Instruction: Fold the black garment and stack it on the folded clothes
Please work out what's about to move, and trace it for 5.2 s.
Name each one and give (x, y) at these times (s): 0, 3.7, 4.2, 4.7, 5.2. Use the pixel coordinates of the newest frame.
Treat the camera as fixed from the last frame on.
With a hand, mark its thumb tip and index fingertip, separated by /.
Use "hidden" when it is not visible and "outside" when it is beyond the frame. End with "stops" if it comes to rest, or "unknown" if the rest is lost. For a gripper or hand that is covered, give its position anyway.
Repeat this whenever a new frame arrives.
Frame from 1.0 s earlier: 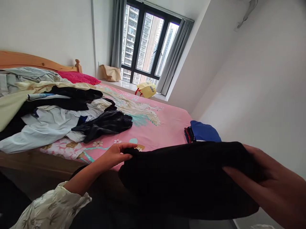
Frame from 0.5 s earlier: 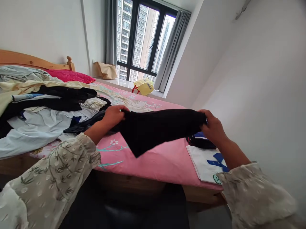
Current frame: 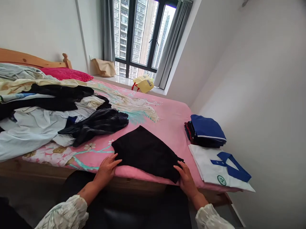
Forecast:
black garment: (146, 153) (146, 152) (146, 152) (147, 153) (146, 159)
left hand: (118, 165)/(120, 160) (124, 158)/(121, 159) (125, 158)/(121, 155) (124, 165)/(124, 160) (124, 177)/(125, 179)
right hand: (182, 175)/(175, 167) (175, 163)/(175, 165) (175, 162)/(175, 165) unknown

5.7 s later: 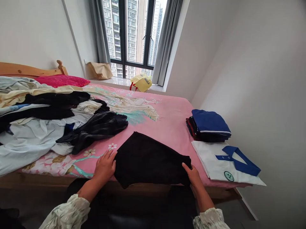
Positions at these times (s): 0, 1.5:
black garment: (149, 162) (137, 158)
right hand: (183, 164)/(184, 165) (152, 154)/(156, 151)

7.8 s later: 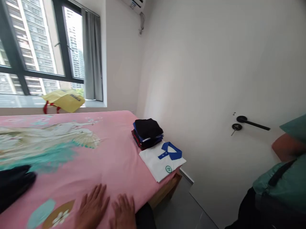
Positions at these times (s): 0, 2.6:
right hand: (109, 224)/(111, 201) (129, 165)/(129, 162)

